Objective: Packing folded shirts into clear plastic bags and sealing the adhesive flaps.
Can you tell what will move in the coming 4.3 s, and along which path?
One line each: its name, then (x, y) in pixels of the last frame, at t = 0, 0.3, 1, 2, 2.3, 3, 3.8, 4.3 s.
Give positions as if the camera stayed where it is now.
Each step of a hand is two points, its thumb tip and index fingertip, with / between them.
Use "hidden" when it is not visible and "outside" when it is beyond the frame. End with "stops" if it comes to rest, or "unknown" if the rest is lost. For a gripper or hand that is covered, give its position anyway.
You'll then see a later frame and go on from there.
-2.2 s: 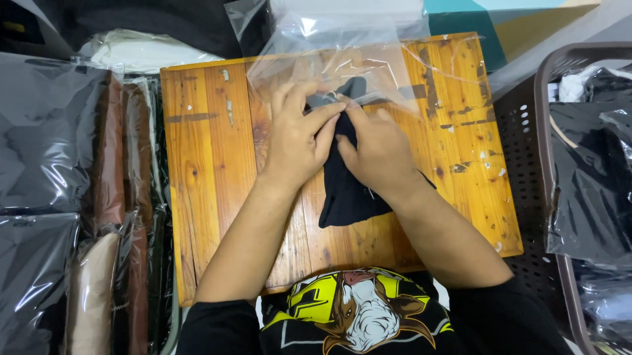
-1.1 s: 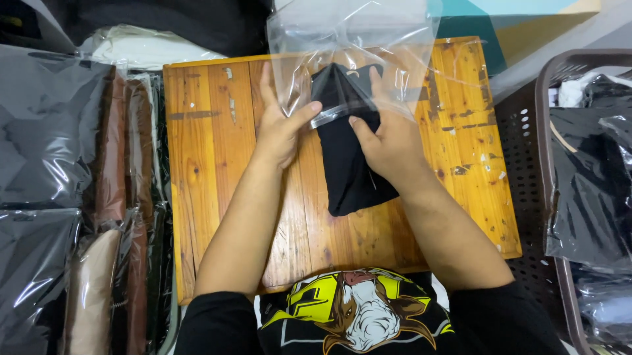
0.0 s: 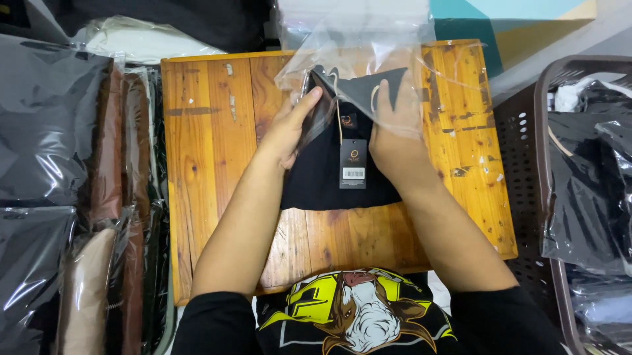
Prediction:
folded black shirt with tag: (346, 140) (351, 140) (355, 137) (352, 144) (351, 151) (354, 157) (351, 209) (344, 216)
clear plastic bag: (351, 67) (350, 67) (355, 71) (358, 76) (358, 84) (358, 93) (352, 139) (339, 164)
left hand: (322, 82)/(311, 85) (325, 82)/(307, 80) (330, 132)/(292, 73) (328, 125)/(309, 102) (316, 107)/(307, 98) (298, 121)/(299, 113) (297, 183)/(283, 163) (295, 218)/(280, 197)
right hand: (379, 115)/(386, 82) (363, 131)/(347, 102) (396, 102)/(399, 89) (403, 124)/(416, 98) (418, 106)/(409, 104) (401, 131)/(410, 110) (396, 186)/(409, 154) (404, 226)/(409, 191)

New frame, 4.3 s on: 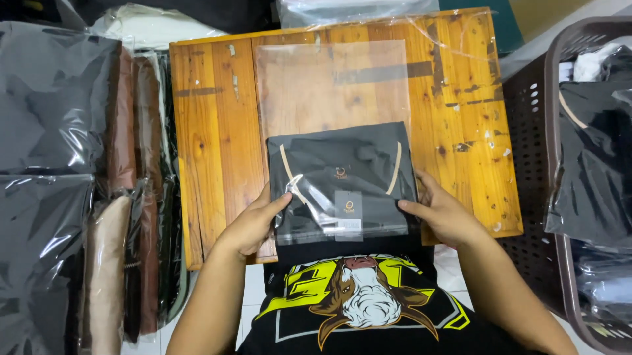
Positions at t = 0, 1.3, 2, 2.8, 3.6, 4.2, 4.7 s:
folded black shirt with tag: (343, 192) (347, 124) (342, 125) (342, 123) (336, 97) (331, 81) (330, 77)
clear plastic bag: (338, 141) (342, 107) (340, 110) (339, 111) (336, 108) (335, 104) (333, 102)
left hand: (292, 192)/(281, 174) (311, 214)/(278, 151) (301, 185)/(269, 157) (317, 193)/(324, 173) (313, 195)/(317, 177) (317, 187)/(319, 168) (362, 195)/(374, 180)
right hand: (403, 202)/(410, 168) (394, 202)/(422, 136) (391, 186)/(417, 160) (340, 204)/(334, 175) (331, 152)/(319, 119) (320, 135)/(315, 98) (319, 139)/(317, 94)

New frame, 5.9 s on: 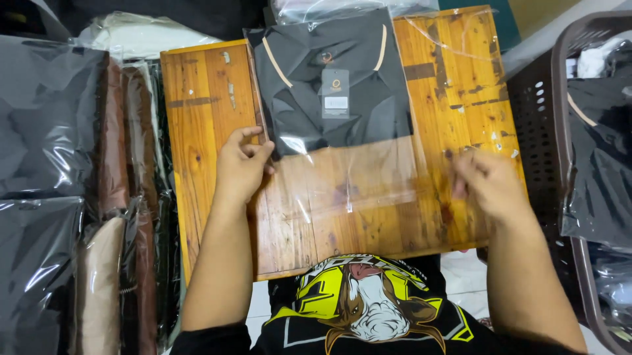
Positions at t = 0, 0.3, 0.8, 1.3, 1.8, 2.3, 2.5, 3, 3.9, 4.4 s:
folded black shirt with tag: (331, 84) (334, 84) (344, 108) (343, 108) (343, 105) (360, 110) (364, 102) (357, 142) (354, 163) (354, 163)
clear plastic bag: (336, 113) (340, 111) (348, 132) (347, 133) (347, 126) (370, 128) (366, 100) (354, 108) (351, 133) (352, 137)
left hand: (270, 143)/(263, 130) (269, 151)/(261, 131) (272, 179)/(273, 142) (264, 182)/(271, 151) (282, 165)/(288, 155) (252, 113)/(268, 104) (231, 94)/(252, 81) (248, 85)/(264, 88) (270, 98)/(270, 97) (312, 103)/(314, 100)
right hand: (454, 160)/(460, 185) (414, 121)/(417, 103) (427, 155)/(424, 124) (432, 146)/(428, 122) (428, 151)/(421, 146) (462, 104)/(442, 107) (503, 78)/(498, 68) (458, 58)/(451, 63) (421, 86)/(421, 84) (366, 105)/(367, 92)

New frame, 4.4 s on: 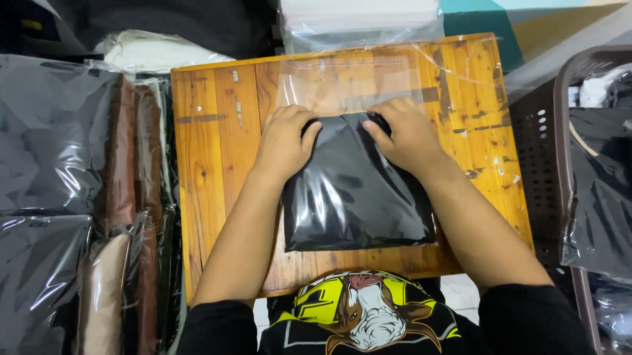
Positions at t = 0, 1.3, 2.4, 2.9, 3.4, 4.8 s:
folded black shirt with tag: (357, 181) (355, 200) stops
clear plastic bag: (354, 154) (358, 173) stops
left hand: (316, 122)/(318, 119) (283, 99)/(288, 82) (284, 101)/(287, 79) (285, 102)/(288, 81) (285, 103)/(290, 80) (274, 96)/(266, 70)
right hand: (369, 124)/(370, 112) (291, 82)/(289, 73) (299, 72)/(296, 73) (287, 82)/(286, 78) (296, 80)/(297, 79) unknown

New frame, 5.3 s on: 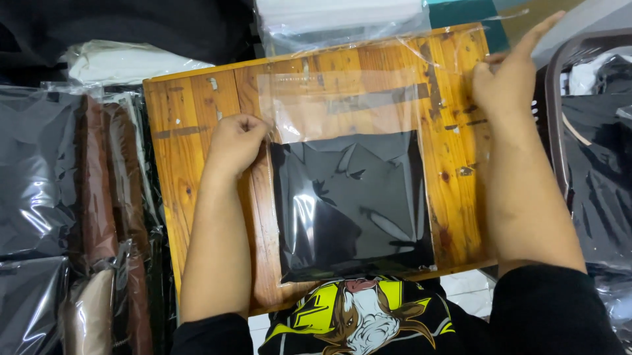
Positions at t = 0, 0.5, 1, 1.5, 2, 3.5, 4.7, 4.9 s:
clear plastic bag: (348, 176) (348, 177) (351, 173) (349, 170) (348, 175) (349, 181) (351, 197) (351, 198)
left hand: (263, 127)/(268, 137) (276, 152)/(271, 142) (273, 142)/(271, 133) (268, 142)/(266, 125) (267, 137)/(264, 130) (260, 133)/(268, 123) (265, 161)/(271, 151) (253, 155)/(268, 152)
right hand: (485, 65)/(563, 15) (419, 129)/(420, 118) (416, 133)/(421, 116) (415, 127)/(418, 117) (414, 120)/(421, 112) (423, 122)/(422, 113) (430, 140)/(428, 135) (431, 144)/(426, 137)

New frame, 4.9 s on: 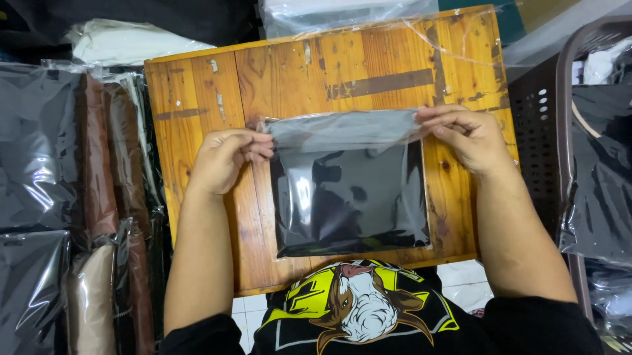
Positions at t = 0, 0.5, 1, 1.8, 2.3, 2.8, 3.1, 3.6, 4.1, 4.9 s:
left hand: (251, 137)/(266, 133) (268, 151)/(269, 133) (269, 156)/(268, 137) (269, 164)/(271, 146) (269, 167)/(270, 150) (272, 170)/(272, 147) (271, 174)/(271, 141) (260, 157)/(267, 133) (334, 202)/(341, 169) (354, 196)/(354, 163)
right hand: (432, 130)/(427, 123) (436, 127)/(432, 117) (434, 134)/(437, 129) (435, 143)/(437, 131) (432, 153)/(437, 138) (426, 156)/(437, 150) (422, 154)/(431, 146) (446, 143)/(446, 132) (374, 206)/(365, 166) (355, 206)/(353, 162)

